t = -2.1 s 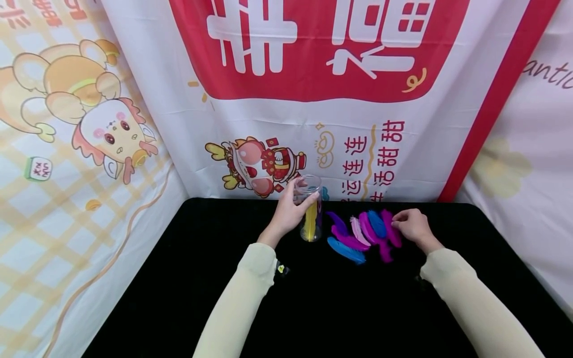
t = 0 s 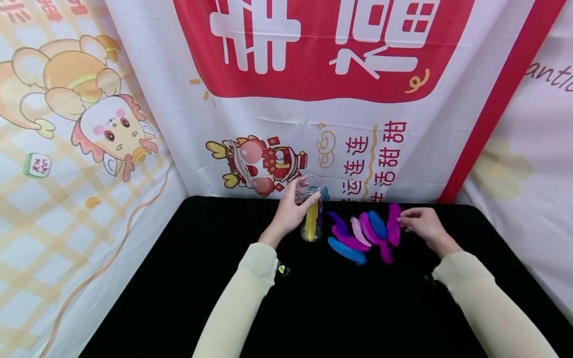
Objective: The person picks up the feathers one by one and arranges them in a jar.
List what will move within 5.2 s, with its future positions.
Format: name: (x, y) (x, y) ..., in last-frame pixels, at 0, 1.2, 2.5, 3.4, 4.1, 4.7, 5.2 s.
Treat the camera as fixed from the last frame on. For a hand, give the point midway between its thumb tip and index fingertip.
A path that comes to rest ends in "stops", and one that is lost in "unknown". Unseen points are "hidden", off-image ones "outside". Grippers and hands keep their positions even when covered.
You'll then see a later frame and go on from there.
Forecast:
magenta feather: (393, 225) (389, 221) (384, 222) (378, 220) (373, 218) (370, 216) (368, 214)
right hand: (393, 218) (389, 215) (384, 216) (379, 215) (377, 214) (374, 209) (372, 206)

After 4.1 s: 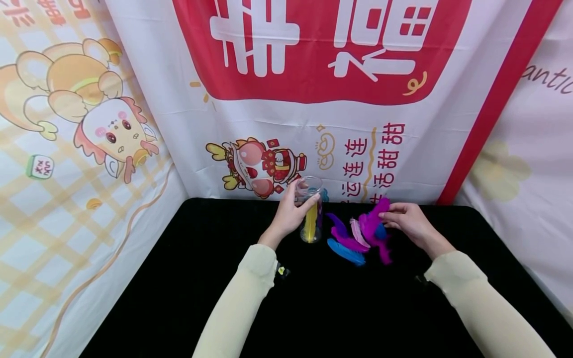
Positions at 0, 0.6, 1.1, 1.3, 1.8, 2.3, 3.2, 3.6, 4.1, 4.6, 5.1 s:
magenta feather: (372, 219) (369, 217) (367, 215) (367, 214) (367, 212) (366, 210) (363, 202) (362, 199) (363, 195) (361, 192) (358, 188)
right hand: (376, 214) (373, 210) (371, 207) (370, 206) (370, 204) (369, 203) (364, 195) (363, 192) (363, 189) (361, 187) (357, 183)

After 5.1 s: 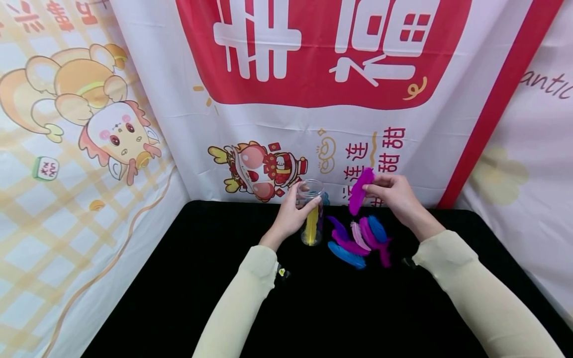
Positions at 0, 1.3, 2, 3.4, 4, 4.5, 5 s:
magenta feather: (359, 191) (349, 177) (343, 173) (332, 170) (326, 171) (320, 176) (318, 181)
right hand: (358, 186) (350, 173) (344, 169) (333, 165) (327, 166) (321, 173) (317, 177)

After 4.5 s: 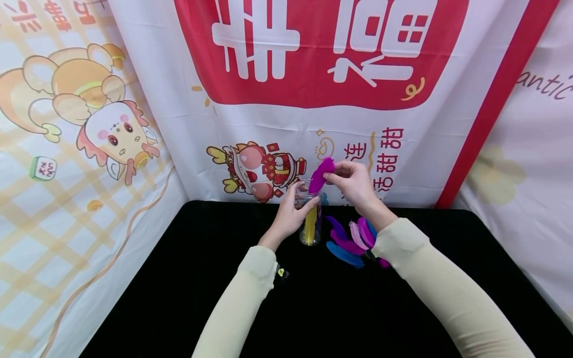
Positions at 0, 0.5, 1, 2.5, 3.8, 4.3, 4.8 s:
magenta feather: (319, 176) (316, 181) (314, 185) (308, 230) stops
right hand: (320, 173) (316, 177) (314, 182) (327, 186) (338, 195) (345, 199) (353, 204)

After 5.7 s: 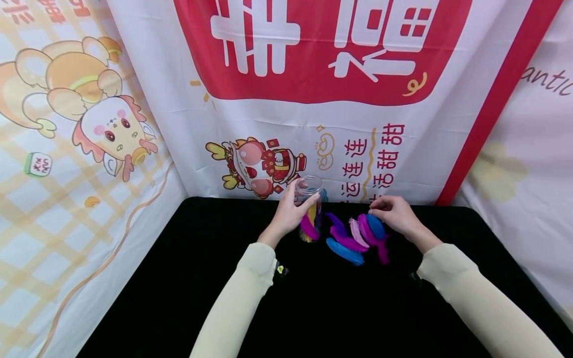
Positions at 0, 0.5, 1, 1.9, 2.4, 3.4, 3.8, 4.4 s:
right hand: (365, 210) (370, 212) (372, 213) (375, 216) (377, 217) (371, 219) stops

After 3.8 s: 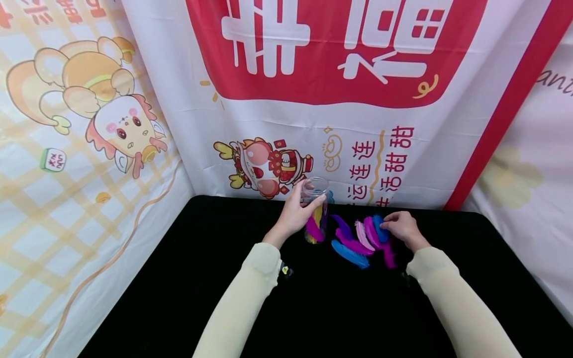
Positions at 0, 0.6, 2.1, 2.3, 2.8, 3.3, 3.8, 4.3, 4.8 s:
blue feather: (381, 229) (380, 229) (384, 224) (384, 224) (383, 223) (384, 223) (383, 222) (381, 219) (378, 216)

